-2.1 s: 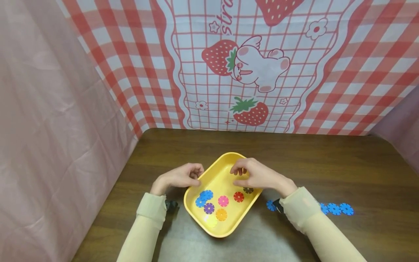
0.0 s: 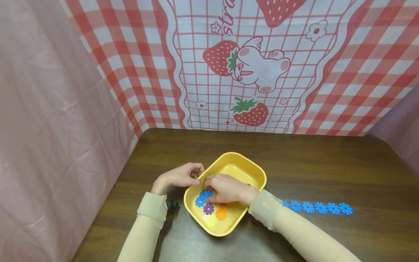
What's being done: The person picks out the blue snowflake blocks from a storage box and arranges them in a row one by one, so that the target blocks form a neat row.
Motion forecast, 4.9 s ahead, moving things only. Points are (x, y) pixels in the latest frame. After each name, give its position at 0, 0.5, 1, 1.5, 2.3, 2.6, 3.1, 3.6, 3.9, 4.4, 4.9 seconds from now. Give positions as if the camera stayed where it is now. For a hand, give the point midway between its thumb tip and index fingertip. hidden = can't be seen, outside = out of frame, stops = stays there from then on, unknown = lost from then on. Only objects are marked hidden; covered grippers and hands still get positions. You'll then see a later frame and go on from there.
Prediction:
blue snowflake block: (204, 196) (204, 195) (210, 190) (225, 180) (259, 175) (274, 174) (303, 176) (331, 187) (343, 192) (357, 204) (359, 207)
right hand: (208, 196) (209, 195) (216, 191) (231, 183) (264, 177) (280, 178) (308, 181) (336, 190) (349, 195) (362, 205) (363, 210)

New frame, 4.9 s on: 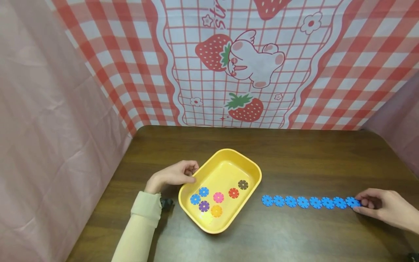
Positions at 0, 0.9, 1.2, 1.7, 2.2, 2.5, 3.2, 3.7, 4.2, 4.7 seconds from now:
right hand: (357, 204) (358, 200) (353, 194) (335, 186) (310, 177) (292, 173) (256, 168) (230, 174) (213, 182) (207, 190)

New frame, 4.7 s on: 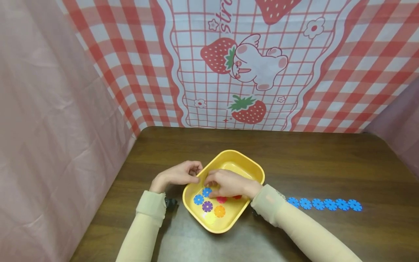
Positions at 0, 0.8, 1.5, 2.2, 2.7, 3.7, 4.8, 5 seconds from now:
blue snowflake block: (207, 192) (207, 192) (210, 188) (232, 180) (262, 176) (308, 178) (357, 196) (363, 199)
right hand: (210, 190) (211, 193) (215, 189) (235, 182) (264, 178) (309, 181) (358, 196) (363, 199)

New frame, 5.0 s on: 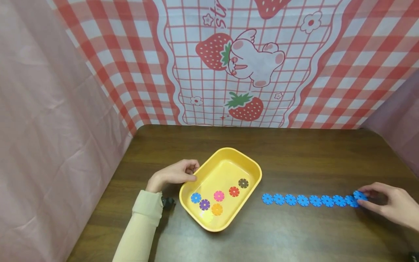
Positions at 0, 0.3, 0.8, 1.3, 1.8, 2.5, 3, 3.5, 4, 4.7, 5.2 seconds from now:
right hand: (360, 196) (364, 198) (365, 201) (365, 202) (367, 201) (346, 184) (319, 171) (280, 165) (249, 168) (212, 183) (203, 192)

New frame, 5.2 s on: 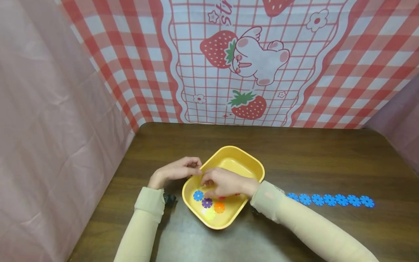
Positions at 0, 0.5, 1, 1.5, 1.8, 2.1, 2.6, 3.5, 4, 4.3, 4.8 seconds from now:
blue snowflake block: (198, 196) (198, 196) (198, 196) (200, 196) (202, 195) (205, 191) (223, 186) (262, 181) (289, 181) (309, 181) (347, 182)
right hand: (206, 190) (203, 195) (201, 197) (204, 197) (206, 196) (209, 192) (226, 189) (261, 184) (289, 183) (309, 183) (345, 184)

